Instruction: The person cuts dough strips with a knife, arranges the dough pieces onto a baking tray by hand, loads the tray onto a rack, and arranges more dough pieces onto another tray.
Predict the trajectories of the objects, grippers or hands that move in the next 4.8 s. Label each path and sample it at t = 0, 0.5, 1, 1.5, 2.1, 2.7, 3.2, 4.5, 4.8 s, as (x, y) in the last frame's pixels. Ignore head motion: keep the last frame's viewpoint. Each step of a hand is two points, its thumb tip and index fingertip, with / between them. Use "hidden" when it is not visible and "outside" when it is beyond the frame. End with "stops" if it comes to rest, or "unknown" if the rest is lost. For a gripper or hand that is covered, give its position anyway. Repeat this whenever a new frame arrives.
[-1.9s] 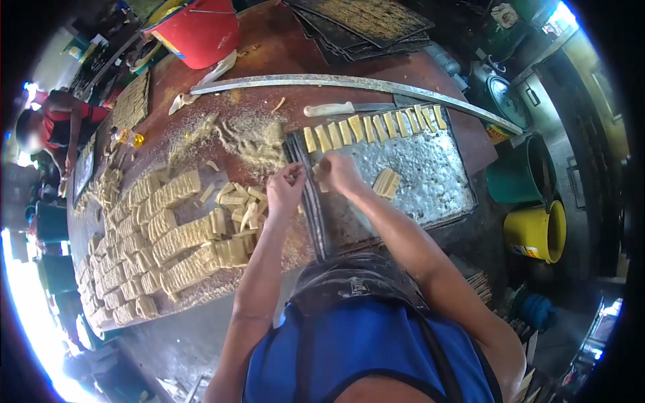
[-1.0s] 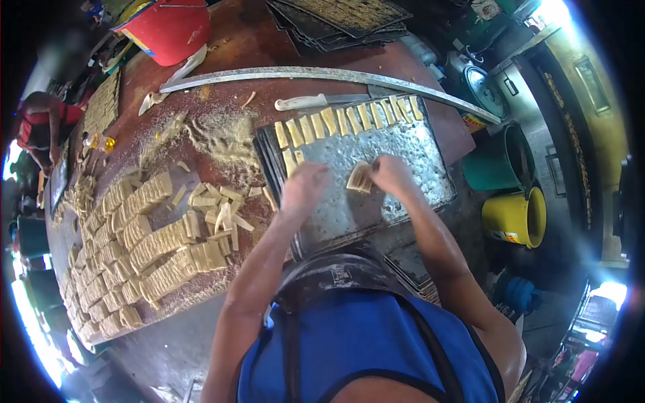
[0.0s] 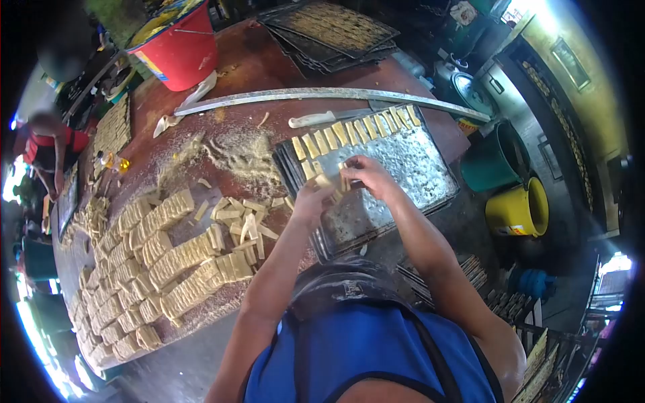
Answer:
small stack of dough strips: (340, 179) (329, 169) (338, 171) (333, 173) hidden hidden hidden hidden hidden
handful of dough strips: hidden hidden hidden hidden hidden hidden (242, 221) (373, 172) (362, 167)
left hand: (333, 188)/(327, 177) (323, 185)/(313, 173) (333, 168)/(333, 164) (330, 166)/(328, 162) (360, 145)/(349, 144) (350, 151)/(346, 149) (256, 228)/(240, 223) (377, 169)/(368, 174) (362, 159)/(355, 159)
right hand: (342, 171)/(343, 168) (329, 161)/(331, 157) (344, 165)/(342, 161) (346, 162)/(349, 154) (368, 155)/(370, 151) (369, 153)/(368, 151) (289, 206)/(286, 201) (384, 169)/(375, 165) (383, 150)/(379, 148)

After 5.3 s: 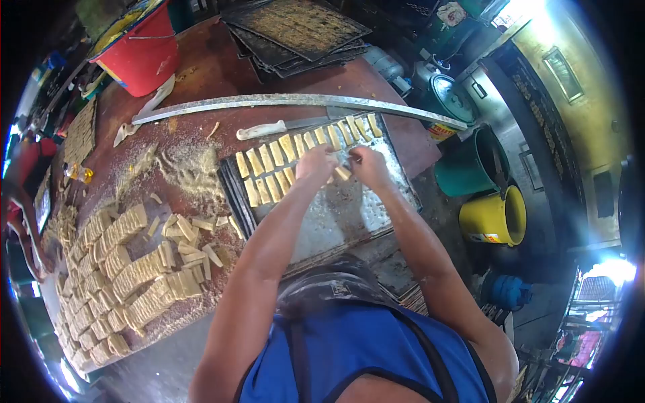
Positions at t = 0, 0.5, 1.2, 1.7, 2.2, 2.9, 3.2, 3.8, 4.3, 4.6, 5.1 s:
handful of dough strips: (340, 170) (319, 170) (326, 168) (322, 169) (322, 169) hidden hidden hidden hidden hidden hidden
handful of dough strips: hidden hidden hidden hidden (188, 228) (347, 154) (371, 150) stops
left hand: (339, 163)/(331, 151) (314, 161)/(312, 153) (331, 183)/(327, 167) (188, 227)/(170, 223) (153, 236)/(154, 231) (288, 171)/(281, 163) (362, 154)/(357, 143) (302, 169)/(297, 158) (188, 227)/(179, 216) (191, 220)/(184, 215) (191, 204)/(184, 202)
right hand: (348, 160)/(351, 153) (342, 160)/(342, 153) (352, 154)/(352, 153) (238, 201)/(234, 196) (191, 235)/(187, 232) (343, 161)/(346, 156) (373, 149)/(377, 142) (387, 149)/(388, 144) (300, 185)/(301, 175) (304, 200)/(305, 189) (360, 173)/(358, 166)

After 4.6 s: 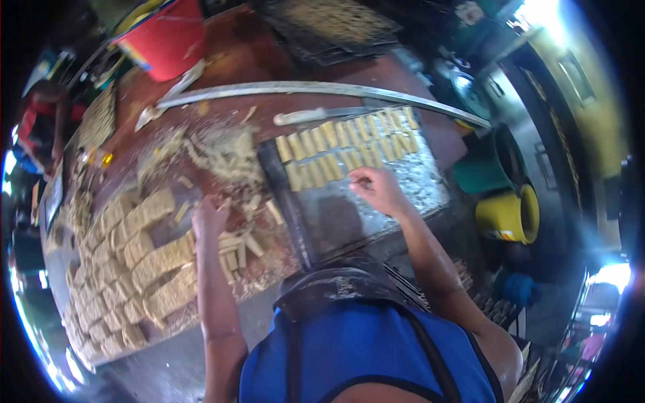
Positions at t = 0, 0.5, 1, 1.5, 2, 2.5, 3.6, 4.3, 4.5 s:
pale dough strip: hidden hidden hidden hidden hidden (203, 205) (319, 204) stops
handful of dough strips: hidden hidden hidden hidden hidden hidden hidden (223, 248) (247, 239)
left hand: (225, 204)/(217, 200) (230, 186)/(222, 184) (255, 187)/(254, 180) (385, 157)/(378, 150) (312, 198)/(306, 191) (205, 229)/(207, 217) (313, 224)/(313, 213) (227, 256)/(220, 247) (212, 251)/(208, 246)
right hand: (353, 184)/(353, 174) (402, 162)/(399, 155) (353, 195)/(349, 185) (403, 161)/(403, 153) (424, 136)/(425, 134) (223, 198)/(218, 199) (319, 201)/(319, 194) (223, 244)/(224, 240) (242, 240)/(244, 232)

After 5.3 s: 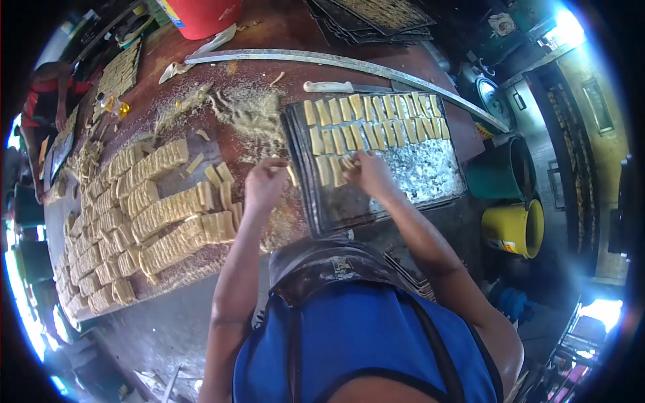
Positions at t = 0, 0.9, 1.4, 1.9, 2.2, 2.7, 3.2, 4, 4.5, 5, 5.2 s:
handful of dough strips: (350, 164) (358, 169) (371, 168) (370, 164) (370, 164) (370, 164) hidden hidden hidden hidden hidden
handful of dough strips: hidden hidden hidden hidden (250, 206) (395, 154) (386, 162) stops
pale dough strip: (292, 175) (292, 175) (292, 175) (292, 175) (292, 175) (292, 175) (292, 175) (292, 175) (292, 175) (282, 184) (293, 179)
left hand: (283, 172)/(284, 166) (352, 184)/(347, 166) (361, 184)/(360, 168) (261, 163)/(253, 154) (251, 210)/(240, 204) (293, 160)/(290, 151) (387, 183)/(388, 172) (224, 182)/(218, 175) (230, 172)/(218, 158) (233, 162)/(228, 153) (239, 170)/(229, 157)
right hand: (348, 171)/(357, 162) (361, 167)/(365, 162) (376, 165)/(375, 155) (324, 164)/(319, 158) (259, 201)/(260, 195) (394, 156)/(399, 149) (393, 159)/(393, 155) (287, 167)/(290, 165) (289, 169)/(292, 168) (282, 181)/(285, 177) (293, 173)/(298, 165)

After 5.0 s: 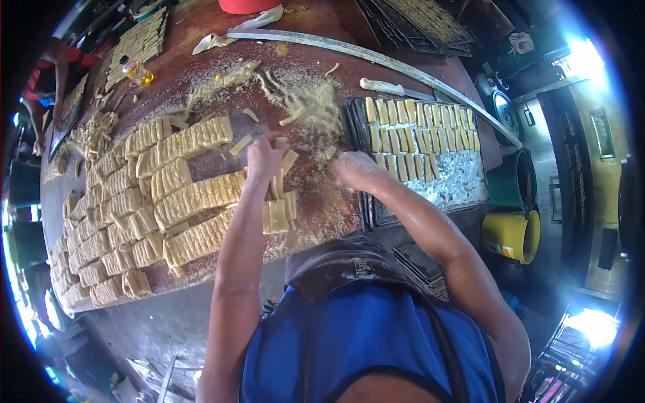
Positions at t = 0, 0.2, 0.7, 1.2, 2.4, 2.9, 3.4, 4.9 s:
pale dough strip: (341, 176) (367, 174) (446, 161) (453, 167) hidden hidden hidden hidden
long block of sliced dough: (264, 218) (264, 218) (264, 218) (264, 218) (264, 218) (249, 220) (273, 212) (283, 209)
small stack of dough strips: hidden hidden hidden hidden hidden hidden (300, 185) (477, 170)
left hand: (290, 149)/(282, 138) (296, 158)/(284, 142) (442, 156)/(430, 147) (450, 150)/(444, 143) (306, 217)/(290, 190) (245, 243)/(224, 209) (255, 245)/(236, 208) (474, 164)/(471, 164)
right hand: (339, 173)/(341, 169) (365, 168)/(369, 161) (445, 164)/(445, 157) (453, 164)/(452, 160) (384, 189)/(369, 181) (278, 213)/(282, 204) (291, 206)/(295, 195) (479, 171)/(473, 163)

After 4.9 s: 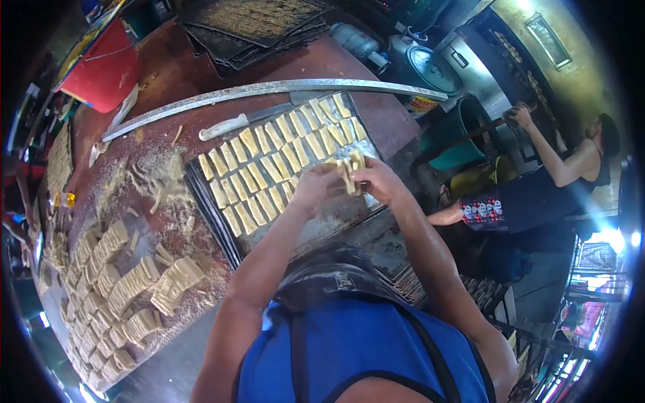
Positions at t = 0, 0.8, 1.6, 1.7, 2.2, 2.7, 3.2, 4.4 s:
long block of sliced dough: (177, 283) (177, 283) (177, 283) (177, 283) (177, 283) (174, 281) (170, 285) (171, 295)
small stack of dough strips: (352, 172) (361, 148) (262, 231) (251, 239) (256, 253) (248, 256) (248, 256) hidden
small stack of dough strips: hidden hidden hidden hidden (190, 270) (190, 270) (179, 272) (264, 243)
left hand: (341, 169)/(340, 168) (351, 159)/(345, 143) (261, 235)/(259, 219) (244, 237)/(243, 230) (257, 274)/(247, 256) (183, 291)/(165, 272) (183, 292)/(167, 274) (265, 256)/(254, 241)
right hand: (351, 175)/(346, 163) (366, 147)/(371, 136) (263, 238)/(266, 234) (260, 244)/(263, 239) (261, 247)/(262, 238) (201, 275)/(205, 264) (181, 273)/(188, 266) (268, 242)/(273, 224)

